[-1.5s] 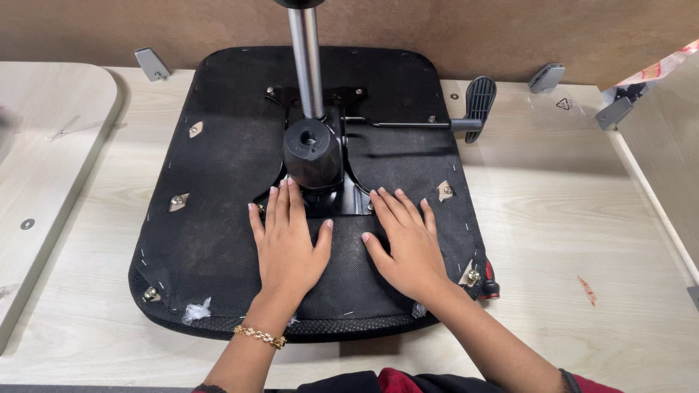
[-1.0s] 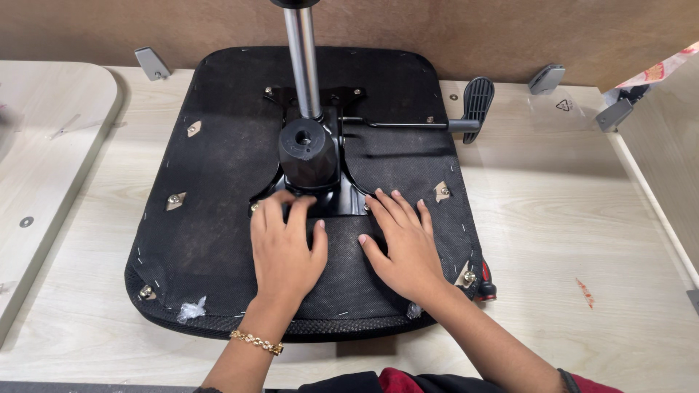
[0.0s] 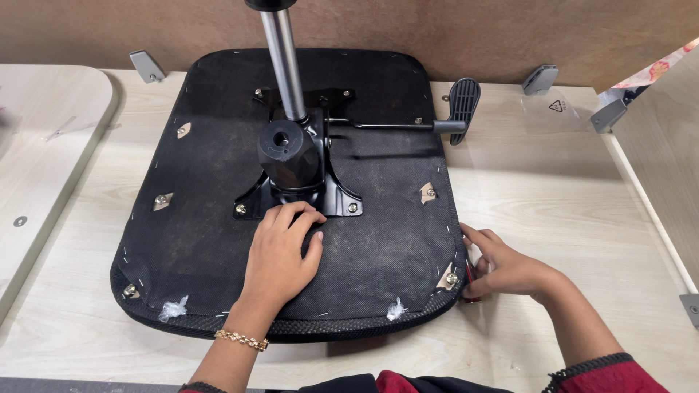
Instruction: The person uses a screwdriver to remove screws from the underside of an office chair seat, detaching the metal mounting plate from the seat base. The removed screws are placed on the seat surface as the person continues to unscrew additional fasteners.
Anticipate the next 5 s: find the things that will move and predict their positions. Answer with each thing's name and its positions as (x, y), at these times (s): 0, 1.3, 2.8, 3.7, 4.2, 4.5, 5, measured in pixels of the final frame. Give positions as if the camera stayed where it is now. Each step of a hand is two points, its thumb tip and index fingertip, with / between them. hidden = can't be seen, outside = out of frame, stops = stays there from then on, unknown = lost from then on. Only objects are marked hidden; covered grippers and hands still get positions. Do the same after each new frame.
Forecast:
red and black screwdriver: (471, 277) (524, 188) (392, 169) (341, 144) (336, 143) (333, 148) (321, 148)
left hand: (318, 235)/(319, 222) (323, 237)/(324, 223) (319, 235)/(329, 211) (319, 235)/(327, 209) (318, 234)/(328, 208) (316, 233)/(325, 209) (350, 188)/(353, 144)
right hand: (463, 294)/(464, 228) (522, 216)/(529, 181) (416, 169)/(425, 145) (374, 141)/(382, 82) (371, 142)/(371, 87) (358, 147)/(370, 85) (349, 159)/(359, 93)

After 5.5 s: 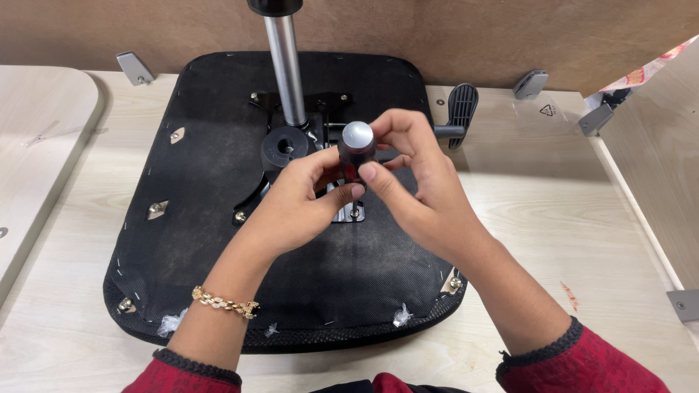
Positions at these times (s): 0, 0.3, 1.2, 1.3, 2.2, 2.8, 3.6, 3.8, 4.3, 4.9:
red and black screwdriver: (355, 162) (367, 169) (364, 174) (364, 170) (366, 162) (360, 175) (360, 174) (364, 183) (368, 182) (367, 189)
left hand: (368, 192)/(374, 166) (373, 201)/(372, 161) (361, 194)/(356, 144) (368, 195)/(361, 156) (374, 185)/(376, 127) (367, 204)/(368, 146) (369, 199)/(381, 149) (372, 210)/(370, 166) (372, 216)/(368, 167) (377, 217)/(369, 153)
right hand: (359, 169)/(367, 127) (353, 192)/(376, 134) (345, 199)/(348, 152) (347, 186)/(350, 144) (357, 189)/(369, 129) (350, 198)/(356, 148) (363, 182)/(369, 139) (351, 209)/(361, 150) (341, 211)/(361, 145) (335, 217)/(354, 146)

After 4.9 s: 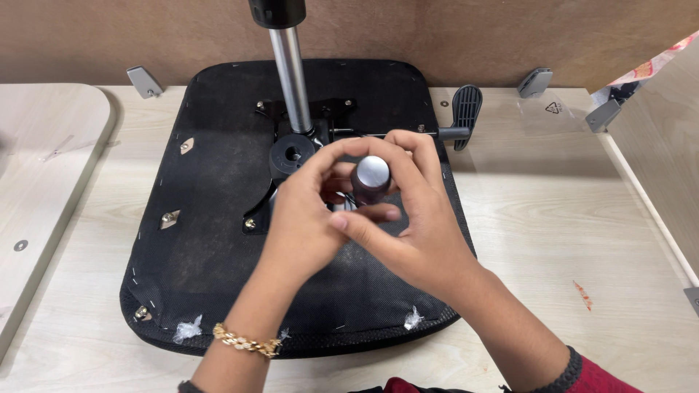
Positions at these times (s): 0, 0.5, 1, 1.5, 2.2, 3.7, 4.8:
red and black screwdriver: (369, 190) (362, 188) (364, 179) (365, 179) (371, 193) (381, 179) (377, 173)
left hand: (380, 218)/(370, 155) (378, 214)/(379, 166) (367, 209)/(384, 162) (375, 208)/(380, 148) (388, 219)/(375, 163) (377, 206)/(374, 166) (381, 207)/(381, 158)
right hand: (338, 218)/(354, 149) (350, 212)/(354, 159) (363, 188)/(369, 151) (359, 192)/(363, 150) (349, 210)/(358, 172) (361, 190)/(368, 146) (372, 185)/(391, 130)

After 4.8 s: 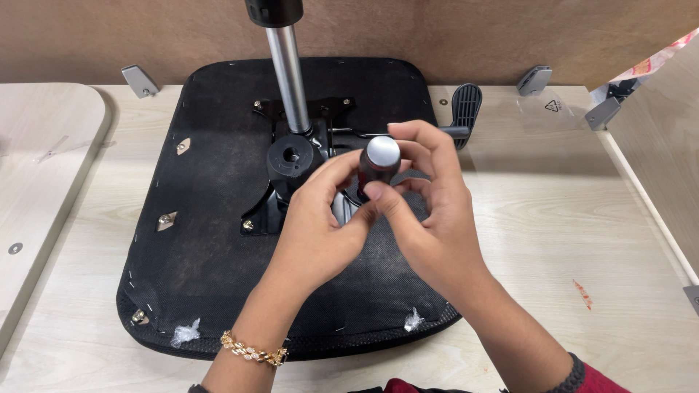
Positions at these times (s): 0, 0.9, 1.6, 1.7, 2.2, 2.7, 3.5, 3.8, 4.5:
red and black screwdriver: (376, 175) (378, 167) (378, 167) (380, 169) (372, 169) (368, 171) (363, 160) (360, 157) (375, 146)
left hand: (380, 209)/(379, 159) (386, 192)/(379, 127) (375, 188)/(371, 139) (380, 195)/(379, 138) (387, 194)/(379, 126) (381, 200)/(373, 149) (337, 169)/(367, 128) (323, 151)/(358, 134) (338, 200)/(346, 193)
right hand: (371, 187)/(389, 131) (379, 172)/(395, 114) (364, 181)/(366, 128) (360, 176)/(364, 128) (356, 179)/(361, 131) (348, 187)/(362, 124) (359, 164)/(363, 100) (333, 166)/(341, 109) (375, 142)/(378, 74)

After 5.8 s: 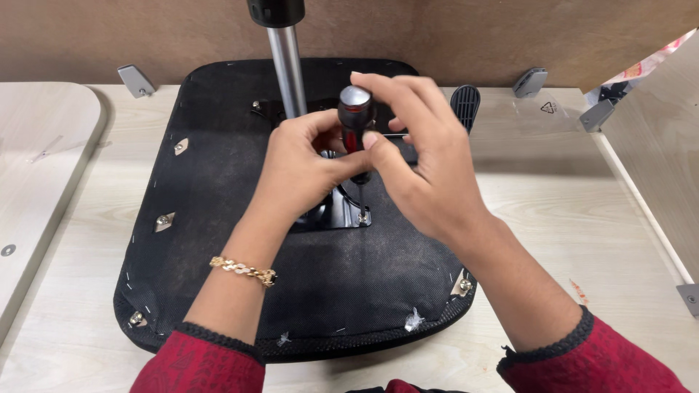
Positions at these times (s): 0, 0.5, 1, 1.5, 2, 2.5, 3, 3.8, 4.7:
red and black screwdriver: (356, 142) (375, 153) (373, 150) (373, 152) (380, 152) (376, 153) (379, 159) stops
left hand: (378, 155)/(365, 137) (378, 149)/(386, 130) (385, 151)/(387, 132) (369, 152)/(376, 136) (375, 158)/(377, 140) (391, 167)/(377, 143) (379, 172)/(386, 150) (373, 172)/(386, 151) (389, 188)/(390, 157)
right hand: (372, 137)/(358, 79) (369, 119)/(357, 84) (382, 118)/(367, 86) (375, 113)/(365, 79) (388, 119)/(379, 83) (383, 125)/(362, 89) (377, 122)/(363, 104) (373, 132)/(354, 96) (367, 133)/(369, 103)

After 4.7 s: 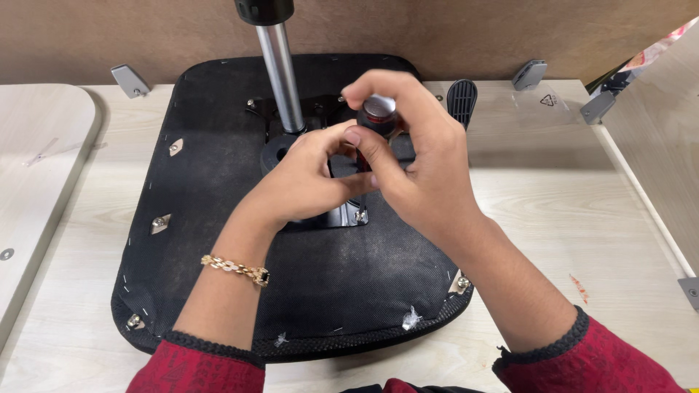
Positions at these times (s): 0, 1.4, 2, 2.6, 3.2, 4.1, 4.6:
red and black screwdriver: (366, 155) (379, 147) (396, 143) (392, 143) (377, 148) (467, 149) (451, 168)
silver metal screw: (362, 216) (361, 213) (354, 208) (355, 214) (355, 214) (390, 227) (384, 237)
left hand: (378, 184)/(379, 152) (348, 167)/(351, 134) (354, 220)/(353, 193) (360, 219)/(352, 210) (357, 219)/(355, 214) (387, 234)/(389, 226) (368, 245)/(364, 211)
right hand: (351, 128)/(351, 97) (382, 135)/(379, 83) (414, 131)/(426, 62) (384, 151)/(400, 72) (361, 162)/(390, 87) (497, 128)/(557, 76) (471, 154)/(534, 97)

